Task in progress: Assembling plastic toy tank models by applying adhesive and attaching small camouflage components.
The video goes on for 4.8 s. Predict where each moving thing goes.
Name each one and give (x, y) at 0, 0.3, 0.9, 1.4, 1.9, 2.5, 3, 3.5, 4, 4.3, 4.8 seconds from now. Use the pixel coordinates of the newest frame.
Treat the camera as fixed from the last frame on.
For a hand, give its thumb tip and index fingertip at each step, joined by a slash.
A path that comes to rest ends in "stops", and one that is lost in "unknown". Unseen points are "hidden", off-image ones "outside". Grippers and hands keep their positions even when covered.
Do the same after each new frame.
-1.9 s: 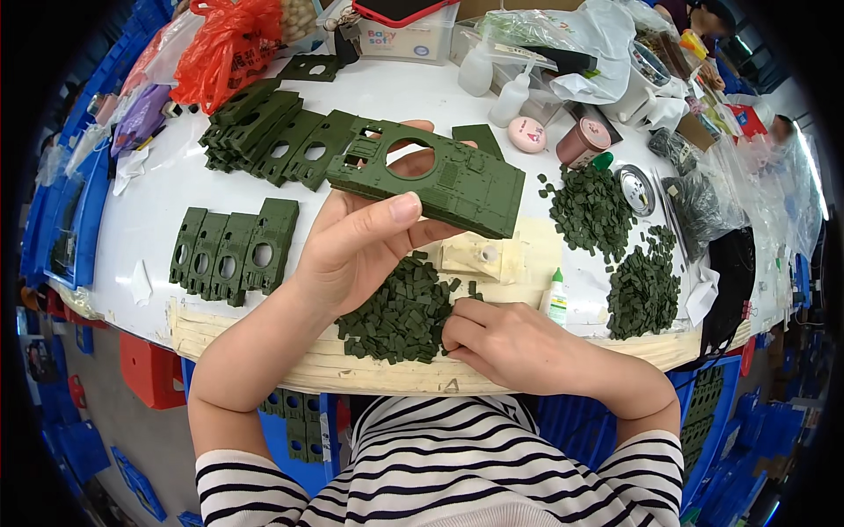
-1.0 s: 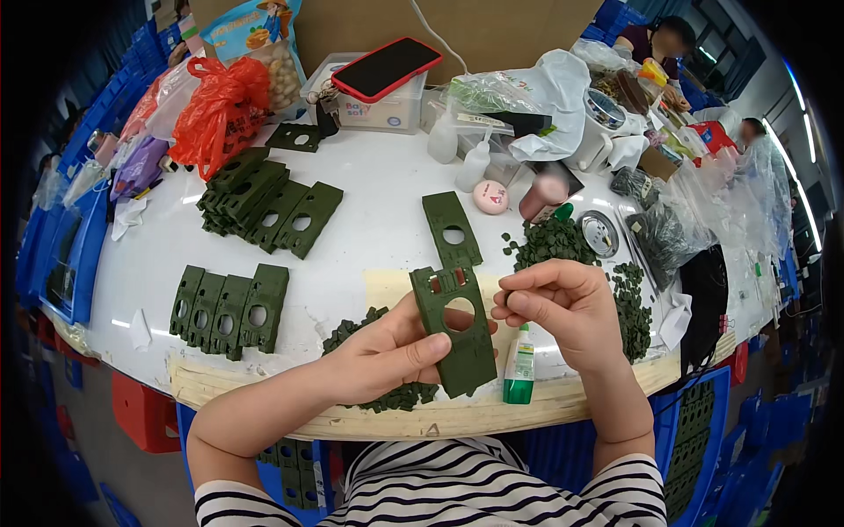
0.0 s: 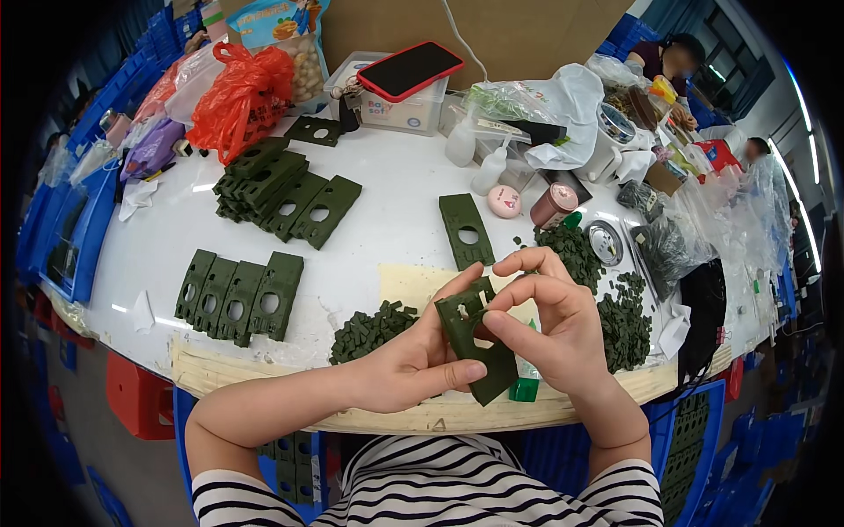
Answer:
green toy tank hull: (476, 341) (472, 340) (468, 336) (471, 338) (476, 344) (476, 358) (467, 331) (460, 309) (456, 307) (450, 309) (453, 328)
small green hatch piece: hidden hidden hidden hidden hidden hidden hidden hidden (576, 273) (524, 284) (523, 286)
left hand: (482, 364)/(473, 267) (480, 369)/(478, 269) (480, 369)/(474, 265) (481, 373)/(478, 267) (479, 366)/(485, 272) (473, 357)/(493, 294) (445, 301)/(485, 285) (432, 266)/(460, 249) (415, 244)/(477, 251) (400, 235)/(474, 260) (405, 243)/(482, 282)
right hand: (492, 326)/(494, 312) (483, 327)/(487, 317) (480, 328)/(488, 320) (487, 326)/(498, 321) (505, 313)/(515, 303) (609, 296)/(613, 294) (592, 351)/(594, 341) (594, 349)/(600, 343) (581, 282)/(585, 273) (537, 281)/(530, 273) (508, 356)/(505, 281)

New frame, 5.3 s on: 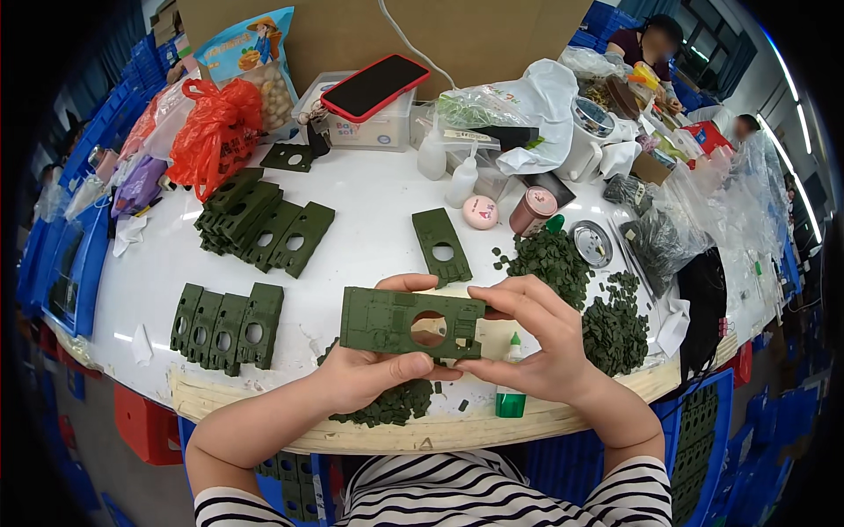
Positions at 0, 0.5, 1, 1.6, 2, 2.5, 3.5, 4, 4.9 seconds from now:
green toy tank hull: (411, 323) (393, 299) (408, 306) (416, 318) (416, 318) (416, 316) (419, 321) (413, 315) (410, 314)
small green hatch piece: (495, 304) (494, 307) (481, 328) (468, 350) (465, 349) (463, 346) (461, 347) hidden hidden
left hand: (431, 358)/(429, 273) (416, 322)/(408, 257) (428, 335)/(419, 275) (436, 348)/(428, 285) (436, 351)/(428, 285) (434, 348)/(429, 286) (442, 357)/(432, 292) (437, 346)/(424, 284) (436, 347)/(418, 282)
right hand: (468, 361)/(476, 290) (502, 312)/(493, 297) (490, 330)/(491, 322) (479, 353)/(482, 345) (477, 351)/(483, 343) (480, 349)/(486, 340) (481, 350)/(484, 341) (483, 350)/(478, 338) (478, 348)/(477, 332)

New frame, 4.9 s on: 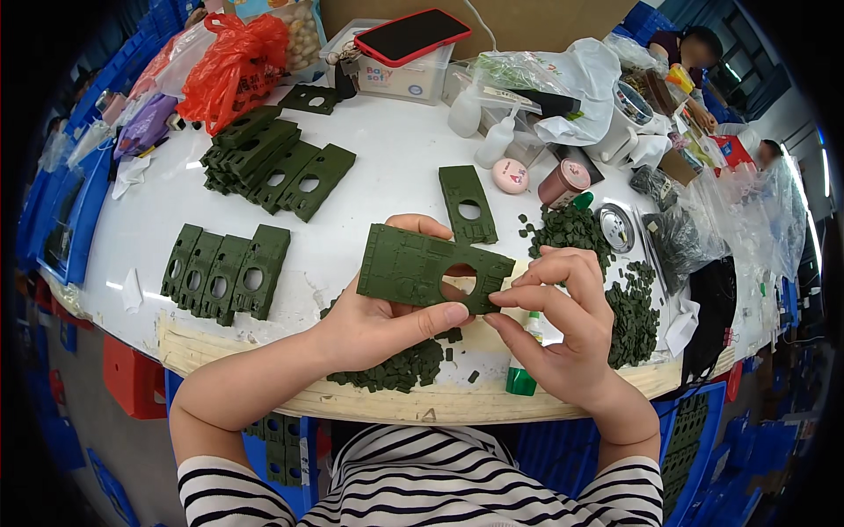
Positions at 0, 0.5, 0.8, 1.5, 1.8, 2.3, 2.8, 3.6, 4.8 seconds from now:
green toy tank hull: (435, 269) (433, 269) (433, 270) (437, 270) (437, 273) (408, 208) (360, 206) (362, 210) (363, 197)
left hand: (461, 309)/(447, 236) (456, 305)/(445, 234) (454, 305)/(444, 233) (436, 288)/(471, 232) (439, 293)/(473, 241) (407, 203)/(433, 200) (372, 194)/(375, 191) (373, 204)/(355, 181) (284, 293)/(259, 281)
right hand: (502, 316)/(507, 298) (499, 317)/(499, 301) (498, 323)/(496, 310) (475, 341)/(491, 285) (476, 341)/(490, 293) (506, 310)/(514, 278) (509, 306)/(511, 291) (507, 308)/(508, 296) (513, 303)/(514, 291)

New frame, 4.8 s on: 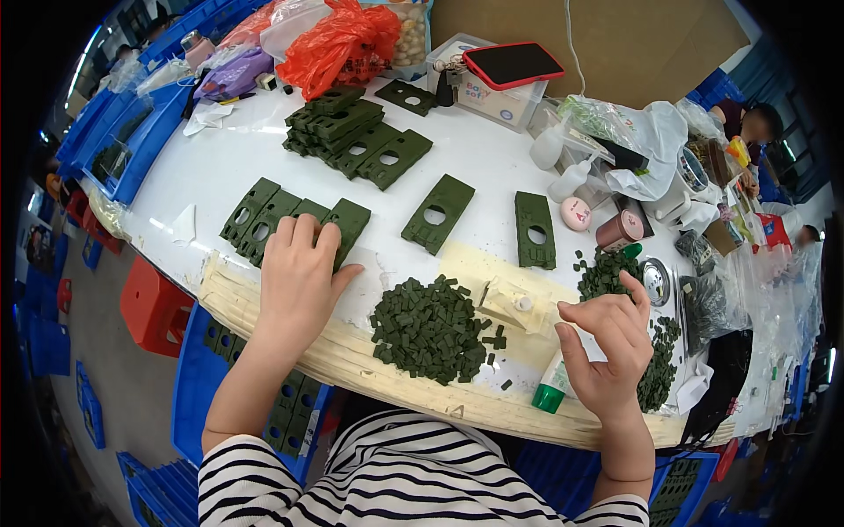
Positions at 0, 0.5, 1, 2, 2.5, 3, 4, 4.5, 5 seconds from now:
green toy tank hull: (342, 231) (467, 235) (527, 273) (533, 272) (532, 268) (531, 279) (543, 316) stops
small round green hatch piece: hidden hidden hidden hidden hidden (612, 267) (570, 308) (566, 306) hidden
left hand: (350, 266)/(332, 248) (429, 270)/(444, 200) (484, 298)/(521, 237) (500, 310)/(512, 200) (499, 308)/(509, 198) (502, 316)/(515, 214) (514, 340)/(549, 281) (516, 342)/(550, 285) (521, 346)/(550, 297)
right hand: (562, 322)/(568, 311) (638, 280)/(645, 276) (621, 291)/(628, 285) (636, 274)/(633, 261) (630, 276)/(633, 269) (615, 281)/(616, 260) (570, 319)/(574, 311) (567, 318)/(574, 312) (567, 320)/(577, 318)

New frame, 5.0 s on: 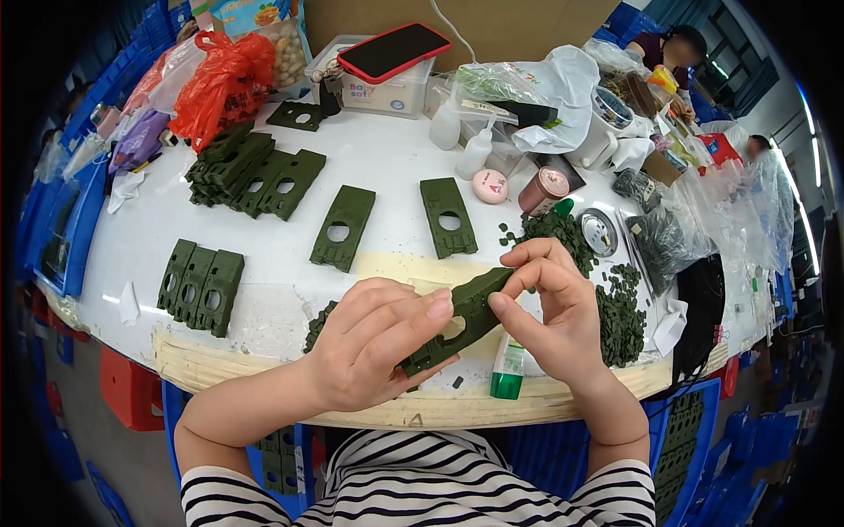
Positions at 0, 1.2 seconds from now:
green toy tank hull: (458, 320) (426, 257)
left hand: (449, 347)/(450, 297) (420, 317)/(377, 213)
right hand: (495, 306)/(506, 301) (475, 385)/(472, 374)

